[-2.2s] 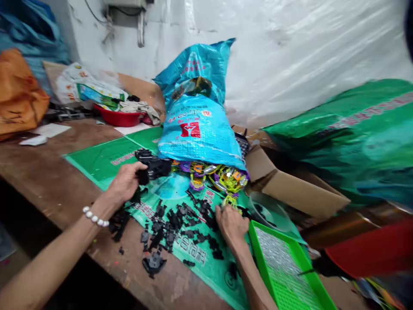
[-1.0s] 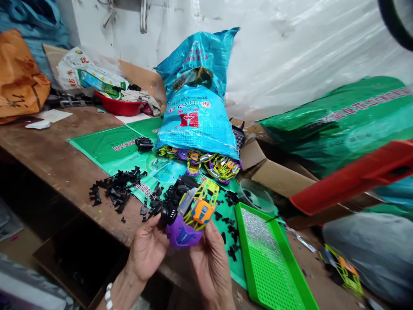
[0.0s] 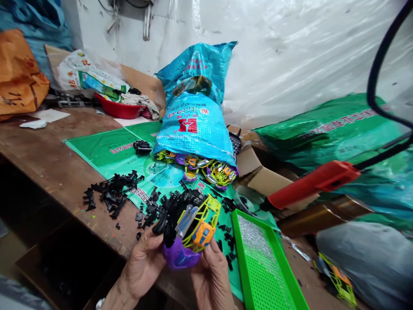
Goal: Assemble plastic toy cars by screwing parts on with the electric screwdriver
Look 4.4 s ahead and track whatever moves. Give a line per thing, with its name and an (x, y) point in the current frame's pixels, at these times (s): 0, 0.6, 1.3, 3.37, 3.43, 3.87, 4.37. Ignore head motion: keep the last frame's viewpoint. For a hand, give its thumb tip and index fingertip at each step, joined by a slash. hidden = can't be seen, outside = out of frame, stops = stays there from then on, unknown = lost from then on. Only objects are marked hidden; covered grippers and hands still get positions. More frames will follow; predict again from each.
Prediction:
black toy car chassis: (173, 215) (175, 228) (179, 229) outside (178, 309) (180, 301) (177, 301)
purple and lime toy car body: (187, 239) (176, 256) (190, 245) (176, 275) (175, 274) (175, 270) (173, 270)
left hand: (163, 234)/(164, 221) (164, 226)/(164, 226) (182, 266)/(183, 248) (170, 255)/(182, 255) (168, 255)/(178, 254) unknown

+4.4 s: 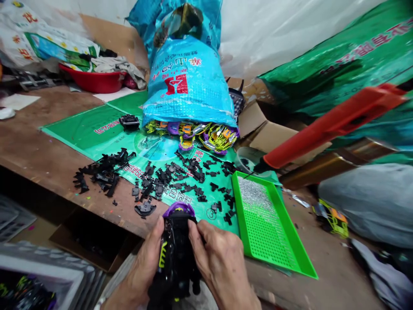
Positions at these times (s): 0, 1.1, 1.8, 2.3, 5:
black toy car chassis: (176, 258) hidden (114, 241) (170, 262) (200, 295)
purple and lime toy car body: (170, 234) hidden (112, 199) (164, 236) (180, 283)
black plastic bumper plate: (145, 208) (145, 208) (152, 201) (188, 217) (210, 248)
right hand: (192, 221)/(193, 241) (155, 210)/(155, 214) (155, 206)/(159, 215) (187, 207)/(190, 217) (211, 241)/(213, 255)

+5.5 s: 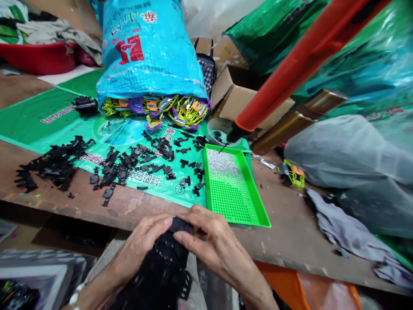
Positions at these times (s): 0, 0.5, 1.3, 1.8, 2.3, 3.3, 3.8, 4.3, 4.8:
black toy car chassis: (163, 270) (170, 261) (173, 243) (147, 225) (147, 226) (134, 235) (135, 231) (135, 229) (140, 228)
purple and lime toy car body: hidden hidden hidden (144, 262) (140, 262) (119, 235) (120, 230) (121, 229) (125, 231)
black plastic bumper plate: (179, 226) (182, 222) (186, 204) (152, 186) (154, 187) (143, 192) (142, 190) (142, 189) (146, 189)
small black plastic clip: hidden hidden hidden hidden hidden hidden (154, 167) (160, 182) (138, 196)
left hand: (168, 224)/(174, 218) (175, 212)/(186, 229) (179, 196)/(177, 199) (145, 182)/(150, 188) (144, 186)/(148, 186) (138, 187)/(147, 188) (135, 184)/(147, 185) (136, 185)/(144, 194) (139, 186)/(150, 190)
right hand: (177, 237)/(173, 223) (181, 221)/(177, 222) (194, 197)/(184, 204) (189, 183)/(180, 181) (176, 188)/(172, 189) (170, 184)/(172, 191) (156, 166)/(156, 173) (160, 176)/(162, 173) (146, 204)/(133, 193)

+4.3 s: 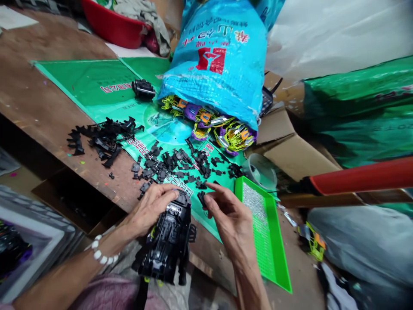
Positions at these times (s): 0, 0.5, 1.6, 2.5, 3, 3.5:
black toy car chassis: (168, 239) (170, 239) (167, 247) (170, 247) (173, 240) (183, 230)
purple and lime toy car body: (153, 232) (155, 235) (156, 236) (158, 235) (158, 233) (173, 268)
black plastic bumper plate: (181, 198) (185, 199) hidden (184, 200) (185, 199) (193, 194)
small black plastic clip: (203, 200) (203, 218) (177, 209) (177, 210) hidden hidden
left hand: (179, 192)/(181, 203) (182, 195)/(186, 202) (181, 196)/(184, 210) (181, 196)/(184, 206) (182, 194)/(186, 201) (184, 183)/(191, 186)
right hand: (207, 195)/(204, 190) (206, 230)/(204, 215) (181, 209)/(178, 217) (181, 217)/(178, 226) (212, 215)/(203, 209) (215, 224)/(215, 201)

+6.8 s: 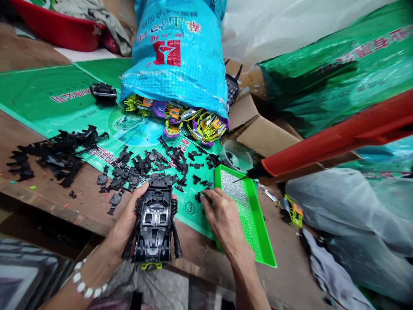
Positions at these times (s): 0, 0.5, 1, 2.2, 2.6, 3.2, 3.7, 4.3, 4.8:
black toy car chassis: (154, 224) (157, 224) (160, 223) (161, 212) (160, 210) (159, 210) (161, 210) stops
purple and lime toy car body: (151, 266) (153, 268) (155, 264) (147, 213) (147, 213) (146, 208) (148, 208) stops
left hand: (151, 185)/(171, 192) (152, 186)/(169, 194) (152, 185)/(168, 186) (150, 185)/(164, 183) (150, 185)/(163, 180) (150, 182)/(167, 182) (151, 182)/(168, 182) (153, 183)/(166, 179) unknown
right hand: (204, 196)/(198, 199) (203, 183)/(198, 183) (192, 180)/(195, 180) (155, 248)/(153, 261) (157, 249)/(152, 265) (160, 252)/(149, 261) (162, 262)/(152, 263) (156, 257)/(156, 266) (151, 252)/(157, 265)

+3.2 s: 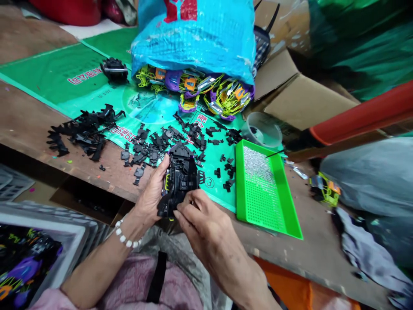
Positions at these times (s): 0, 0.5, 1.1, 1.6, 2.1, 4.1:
right hand: (184, 217)/(175, 224) (187, 225)/(178, 225) (181, 221)/(181, 228) (177, 216)/(183, 227) (180, 215)/(184, 228) (190, 228)/(182, 215)

